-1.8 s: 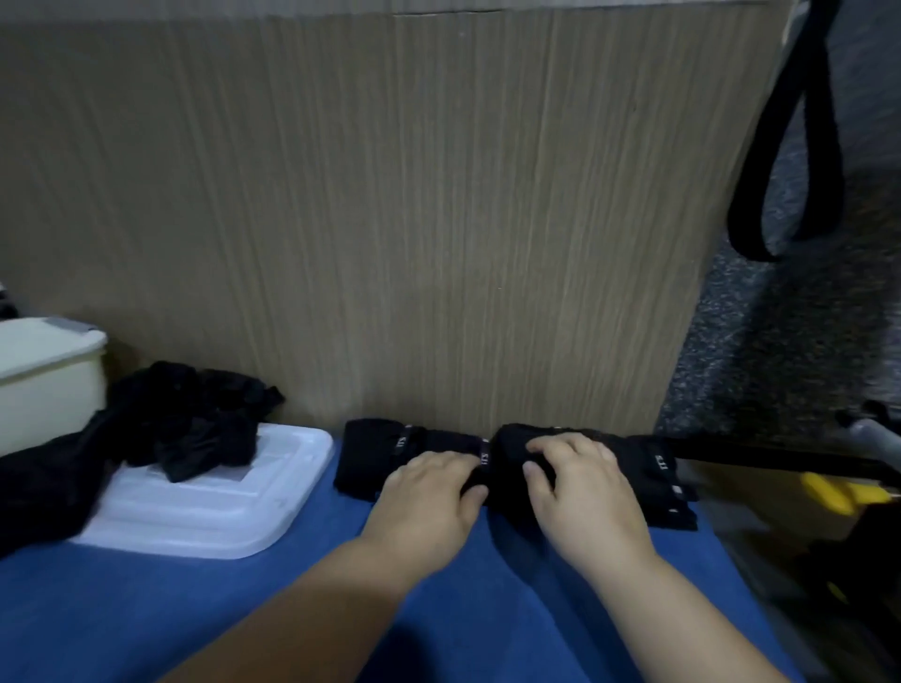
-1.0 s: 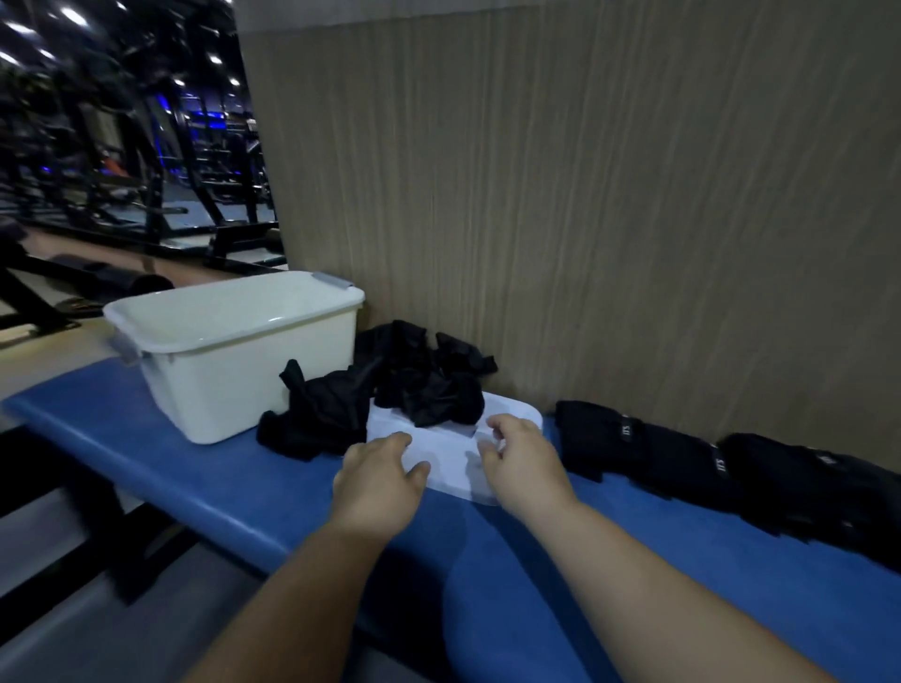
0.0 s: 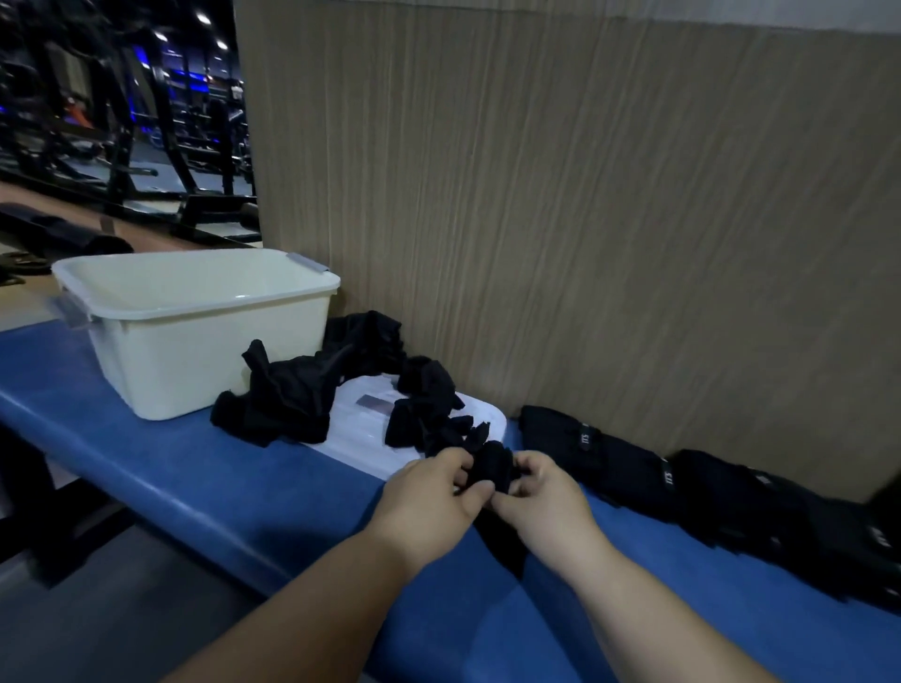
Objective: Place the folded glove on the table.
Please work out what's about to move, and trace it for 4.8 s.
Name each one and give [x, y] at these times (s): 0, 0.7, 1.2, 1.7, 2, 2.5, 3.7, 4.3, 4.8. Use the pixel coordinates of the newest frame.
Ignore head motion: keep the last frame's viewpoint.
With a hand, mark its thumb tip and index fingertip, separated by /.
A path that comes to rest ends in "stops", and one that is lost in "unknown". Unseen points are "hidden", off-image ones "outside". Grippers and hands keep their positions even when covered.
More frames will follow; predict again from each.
black fingerless glove: [489, 472] [539, 525] [564, 527] [636, 579] [661, 589] [665, 585] [667, 597] [679, 590] [688, 590]
black fingerless glove: [427, 427] [427, 427] [475, 442] [484, 448] stops
left hand: [487, 478]/[477, 457] [519, 493]/[514, 451] [501, 477]/[492, 472] [646, 584]/[627, 558] [668, 600]/[669, 592] [667, 632]/[670, 612] [636, 575]/[625, 575] [673, 610]/[648, 605] [715, 646]/[669, 629]
right hand: [482, 497]/[493, 468] [554, 543]/[567, 539] [596, 537]/[610, 548] [673, 578]/[676, 613] [693, 603]/[734, 620] [689, 615]/[689, 576] [684, 627]/[729, 636] [696, 597]/[723, 605] [746, 634]/[744, 617]

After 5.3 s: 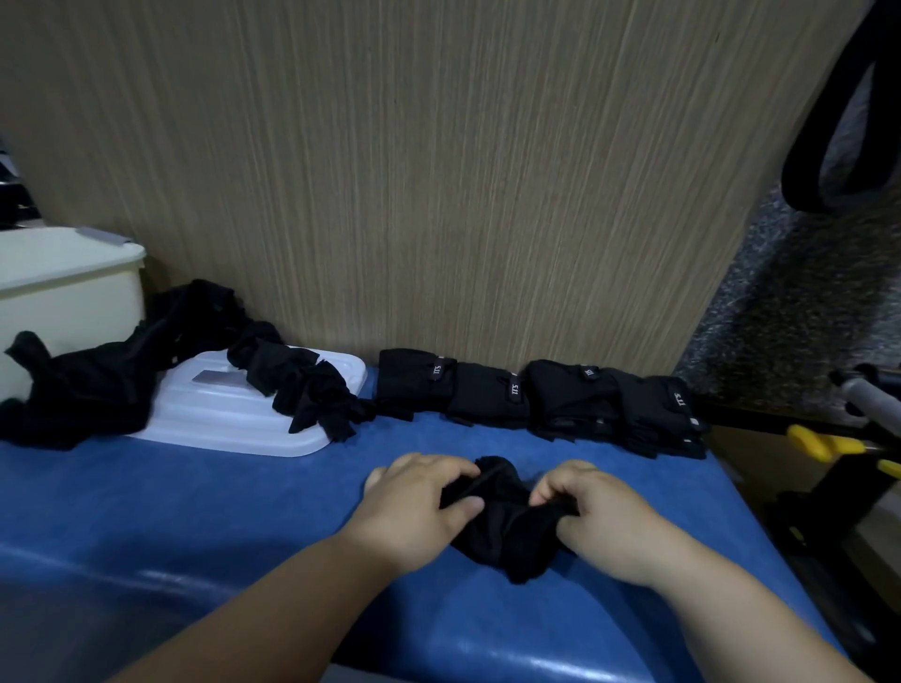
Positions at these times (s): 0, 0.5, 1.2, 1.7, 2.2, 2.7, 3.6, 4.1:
black fingerless glove: [507, 521] [519, 528] [522, 525] [519, 522] [524, 523] [524, 529] [525, 530] [605, 527]
left hand: [480, 486]/[479, 456] [481, 478]/[484, 446] [509, 517]/[516, 458] [525, 546]/[521, 486] [518, 503]/[518, 469] [520, 554]/[534, 492] [522, 552]/[542, 490] [607, 539]/[610, 487]
right hand: [563, 522]/[530, 515] [541, 476]/[562, 507] [530, 513]/[552, 496] [534, 505]/[560, 508] [578, 494]/[583, 502] [579, 504]/[587, 497] [531, 510]/[564, 502] [617, 501]/[650, 484]

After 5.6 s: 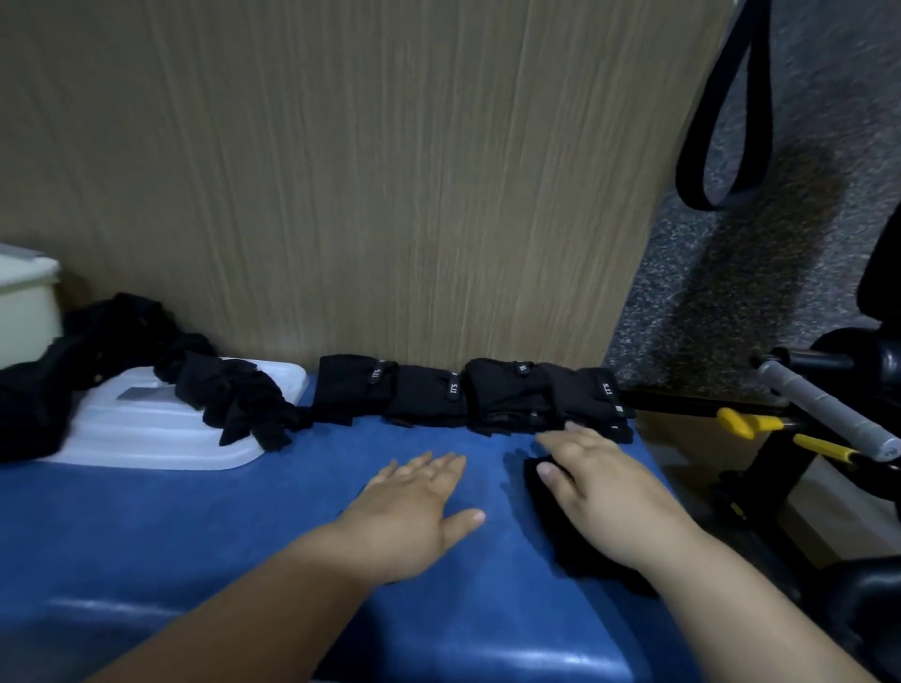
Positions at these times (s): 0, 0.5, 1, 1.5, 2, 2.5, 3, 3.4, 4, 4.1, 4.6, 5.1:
black fingerless glove: [253, 407] [253, 407] [249, 417] [310, 463] [402, 506] [427, 513] [427, 511] [426, 511] [414, 540] [418, 547] [411, 548] [440, 545]
left hand: [478, 506]/[463, 446] [242, 458]/[240, 432] [214, 438]/[219, 411] [284, 442]/[266, 441] [393, 456]/[393, 454] [420, 475]/[405, 438] [415, 464]/[428, 456] [404, 454]/[424, 451] [398, 462]/[412, 473] [405, 467]/[416, 476] [405, 447]/[414, 465] [408, 437]/[408, 461]
right hand: [536, 457]/[532, 422] [299, 456]/[300, 425] [237, 427]/[261, 388] [303, 464]/[306, 443] [412, 479]/[421, 493] [448, 482]/[452, 465] [467, 469]/[448, 444] [462, 454]/[444, 455] [464, 477]/[449, 492] [465, 475]/[455, 496] [435, 443]/[443, 462] [444, 474]/[441, 430]

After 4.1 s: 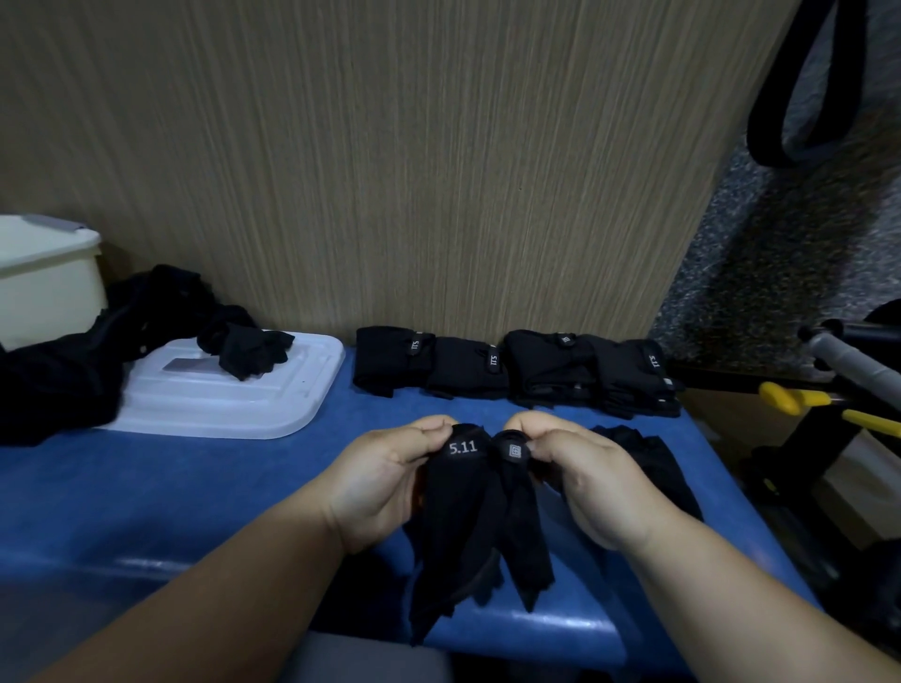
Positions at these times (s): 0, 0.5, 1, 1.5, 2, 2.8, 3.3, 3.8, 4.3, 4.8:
black fingerless glove: [474, 517] [468, 517] [495, 515] [495, 499] [485, 480] [480, 488] [474, 479] [486, 458] [473, 432] [499, 480]
left hand: [461, 437]/[471, 447] [462, 417]/[471, 435] [462, 408]/[464, 431] [466, 416]/[469, 428] [480, 405]/[470, 409] [483, 409]/[476, 416] [469, 392]/[473, 396] [458, 385]/[469, 378] [451, 421]/[445, 421] [475, 441]/[428, 379]
right hand: [526, 446]/[516, 467] [492, 414]/[498, 433] [498, 445]/[494, 401] [500, 404]/[503, 395] [503, 408]/[514, 413] [528, 402]/[546, 412] [506, 422]/[529, 435] [515, 404]/[513, 408] [527, 477]/[487, 438] [518, 464]/[537, 400]

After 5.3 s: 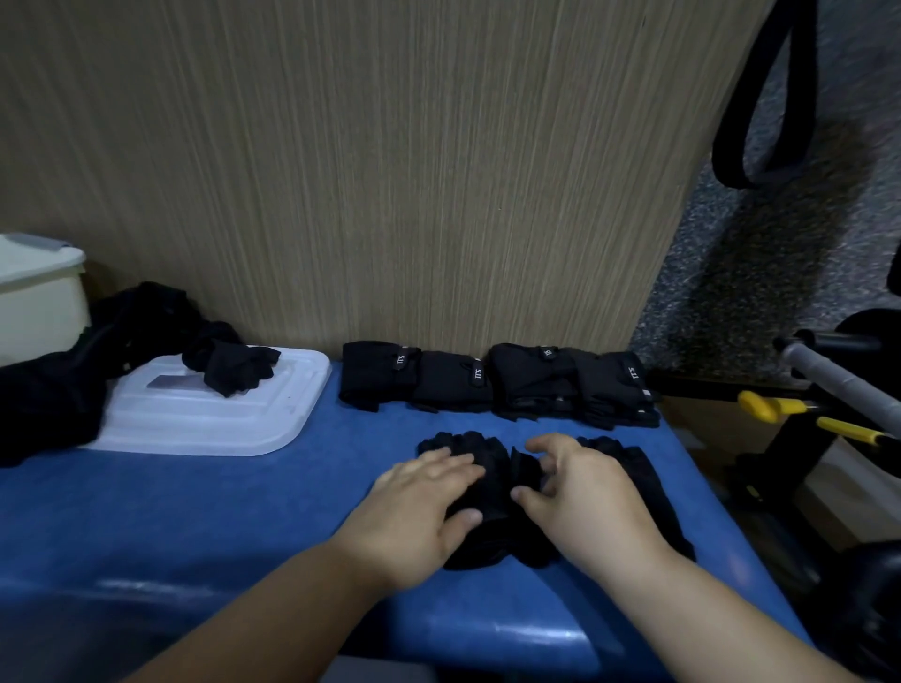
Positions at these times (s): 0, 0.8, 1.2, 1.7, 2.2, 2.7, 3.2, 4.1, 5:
black fingerless glove: [636, 486] [636, 486] [626, 504] [629, 505] [597, 484] [534, 477] [534, 467] [527, 492] [531, 492]
black fingerless glove: [481, 500] [480, 503] [520, 506] [520, 506] [528, 513] [525, 543] stops
left hand: [481, 502]/[488, 453] [490, 520]/[502, 472] [500, 517]/[519, 475] [521, 516]/[542, 476] [517, 475]/[540, 468] [507, 459]/[490, 447] [482, 438]/[469, 402] [509, 505]/[518, 452] [457, 526]/[516, 474]
right hand: [511, 475]/[523, 425] [502, 514]/[481, 476] [637, 482]/[680, 501] [629, 491]/[687, 503] [590, 437]/[606, 440] [557, 465]/[576, 472] [554, 458]/[556, 429] [539, 505]/[514, 461] [602, 514]/[557, 486]

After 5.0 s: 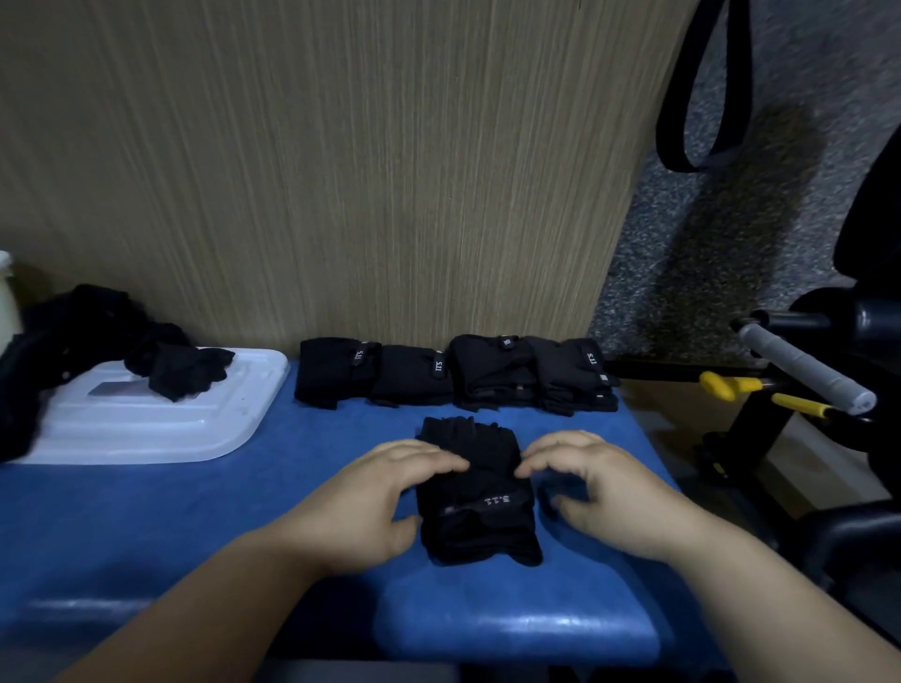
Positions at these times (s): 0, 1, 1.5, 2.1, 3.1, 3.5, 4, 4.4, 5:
black fingerless glove: [476, 482] [479, 460] [479, 474] [475, 478] [449, 493] [437, 438] [426, 346] [421, 354] [424, 363]
black fingerless glove: [480, 532] [479, 456] [479, 464] [475, 474] [449, 484] [437, 430] [425, 336] [421, 345] [423, 355]
left hand: [412, 520]/[470, 464] [449, 470]/[462, 459] [445, 446]/[425, 411] [482, 479]/[471, 418] [436, 457]/[402, 449] [424, 423]/[395, 385] [409, 338]/[392, 298] [412, 344]/[403, 317] [416, 348]/[415, 326]
right hand: [557, 499]/[511, 474] [498, 511]/[496, 478] [500, 454]/[517, 474] [477, 468]/[470, 416] [463, 482]/[485, 471] [448, 431]/[468, 424] [435, 335]/[468, 325] [426, 337]/[456, 309] [434, 347]/[438, 321]

